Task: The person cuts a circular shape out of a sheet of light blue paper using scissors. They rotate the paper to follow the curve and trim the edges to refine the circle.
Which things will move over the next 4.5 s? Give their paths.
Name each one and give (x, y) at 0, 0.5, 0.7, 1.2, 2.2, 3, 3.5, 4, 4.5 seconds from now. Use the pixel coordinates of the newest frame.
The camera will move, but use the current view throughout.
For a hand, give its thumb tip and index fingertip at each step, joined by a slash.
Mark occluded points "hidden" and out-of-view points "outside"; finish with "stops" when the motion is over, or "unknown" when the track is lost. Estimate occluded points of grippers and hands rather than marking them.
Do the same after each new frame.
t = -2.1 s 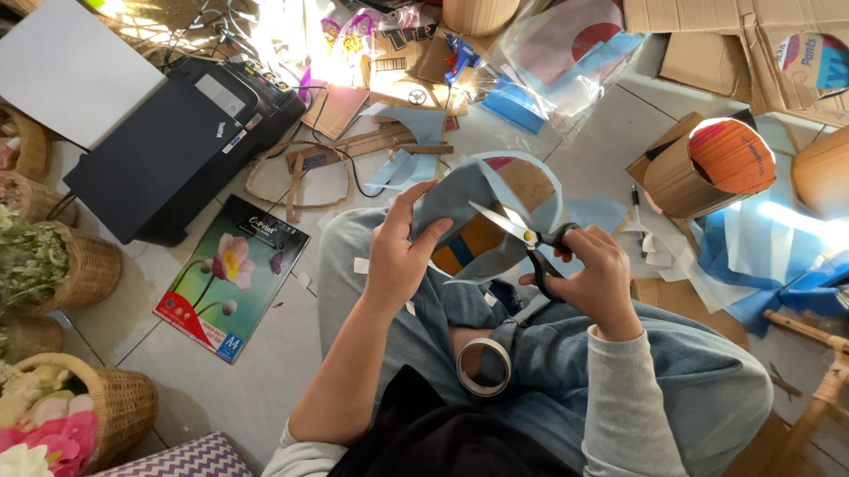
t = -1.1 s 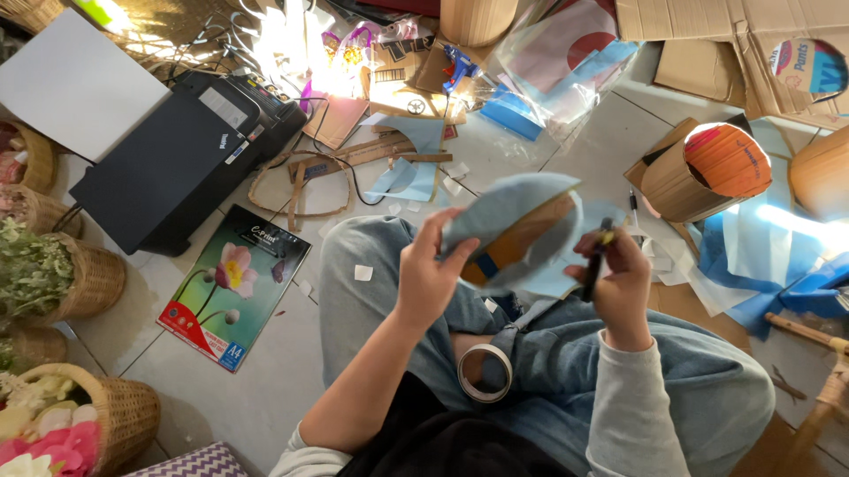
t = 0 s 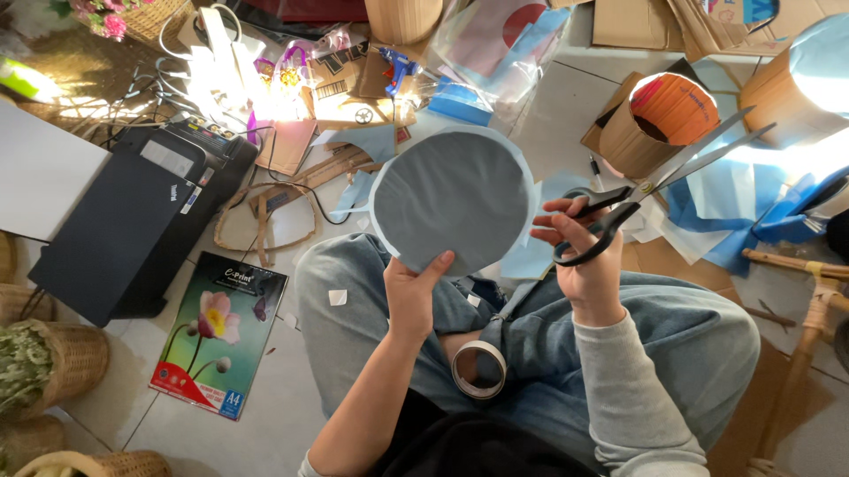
cardboard disc covered in light blue paper: (452, 201) (463, 203) (451, 199) (449, 200) (338, 171) (355, 186) (322, 254) (290, 292) (292, 326)
black-handled scissors: (645, 191) (604, 197) (581, 219) (558, 239) (489, 230) (451, 266) (443, 307) (453, 327) (441, 335)
left hand: (453, 253)/(437, 242) (458, 252)/(441, 241) (441, 244)/(427, 237) (440, 243)/(438, 242) (352, 227)/(316, 207) (361, 237)/(331, 216) (341, 263)/(329, 248) (260, 273)/(298, 267) (194, 314)/(294, 286)
right hand: (557, 214)/(573, 216) (529, 221)/(557, 215) (518, 239)/(547, 227) (491, 256)/(519, 247) (500, 271)/(481, 285) (465, 303)/(468, 328) (460, 364)/(469, 354) (480, 390)/(472, 352) (458, 396)/(492, 346)

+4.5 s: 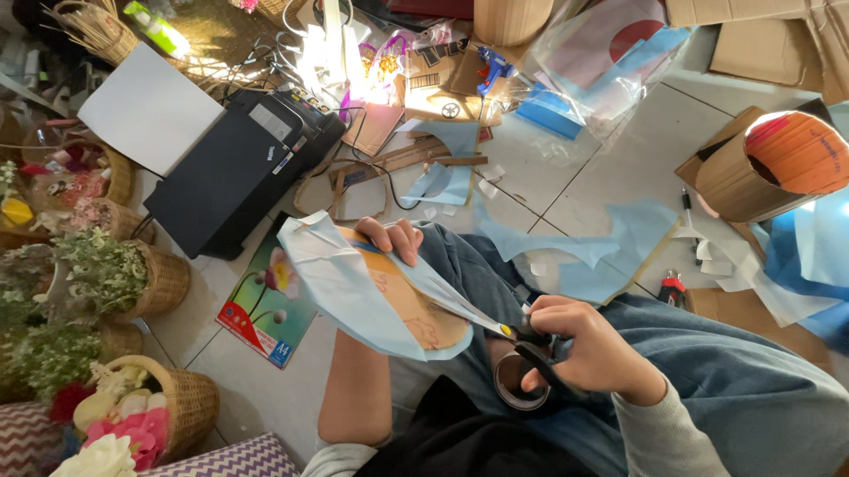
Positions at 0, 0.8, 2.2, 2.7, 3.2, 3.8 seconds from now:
cardboard disc covered in light blue paper: (377, 288) (379, 301) (512, 188) (465, 171) (451, 169) (372, 232)
black-handled scissors: (507, 331) (503, 336) (659, 220) (546, 250) (537, 263) (516, 304)
left hand: (298, 258)/(387, 252) (354, 286)/(389, 263) (501, 240)/(484, 223) (463, 228)/(449, 219) (455, 228)/(440, 215) (399, 234)/(402, 224)
right hand: (515, 394)/(557, 354) (515, 394)/(547, 363) (583, 246)/(593, 252) (540, 304)/(529, 304) (555, 318)/(533, 328) (512, 376)/(531, 338)

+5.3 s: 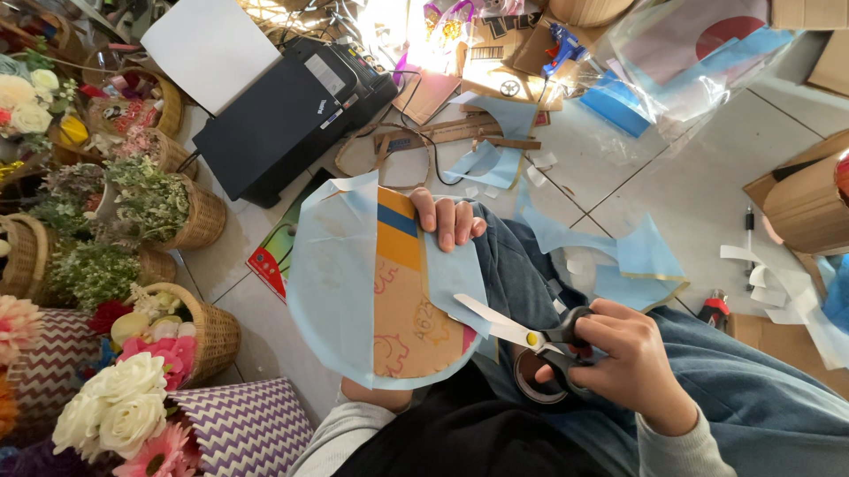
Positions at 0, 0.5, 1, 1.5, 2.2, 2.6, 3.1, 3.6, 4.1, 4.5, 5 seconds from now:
cardboard disc covered in light blue paper: (385, 281) (402, 276) (436, 275) (467, 237) (582, 174) (560, 178) (441, 212) (421, 243) (466, 247) (488, 242) (519, 231)
black-handled scissors: (533, 341) (536, 333) (543, 324) (625, 279) (767, 238) (728, 237) (562, 307) (518, 334) (536, 328) (553, 318) (578, 308)
left hand: (396, 235)/(427, 230) (406, 233)/(440, 230) (426, 221)/(460, 232) (456, 233)/(473, 217) (533, 221)/(529, 199) (496, 202)/(499, 180) (418, 198)/(432, 190) (416, 201)/(436, 208) (450, 219)/(472, 215) (475, 214)/(477, 218) (486, 213)/(496, 192)
right hand: (535, 369)/(599, 359) (535, 375)/(601, 351) (536, 353)/(606, 346) (577, 329)/(596, 318) (669, 258)/(686, 277) (674, 284)/(668, 284) (552, 376)/(584, 331) (516, 387)/(567, 350) (525, 366)/(585, 346) (553, 379)/(592, 342) (579, 372)/(580, 347)

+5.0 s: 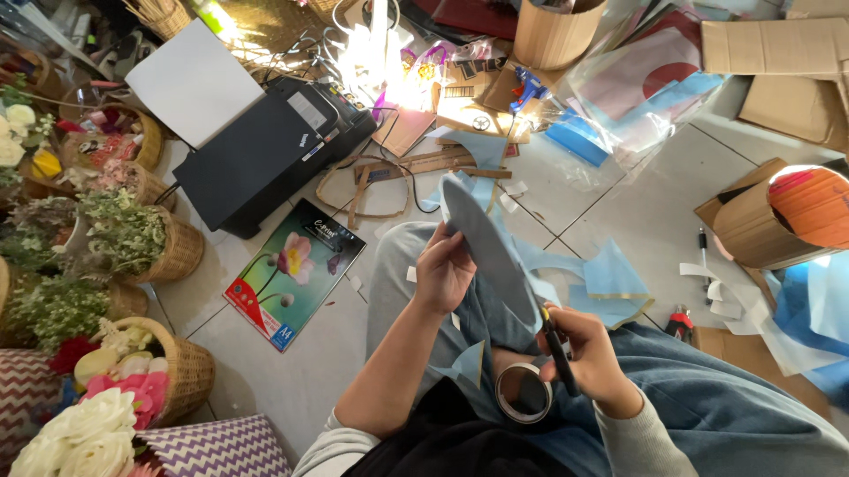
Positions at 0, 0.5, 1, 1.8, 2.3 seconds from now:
cardboard disc covered in light blue paper: (491, 252) (498, 242) (508, 240) (497, 233) (496, 237)
black-handled scissors: (545, 318) (560, 310) (570, 308) (568, 303) (567, 298)
left hand: (459, 236)/(467, 216) (457, 233)/(465, 210) (457, 233)/(465, 208) (440, 224)/(448, 199) (440, 227)/(448, 204)
right hand: (548, 377)/(550, 356) (558, 355)/(561, 349) (565, 351)/(567, 347) (557, 346)/(568, 349) (564, 351)/(567, 349)

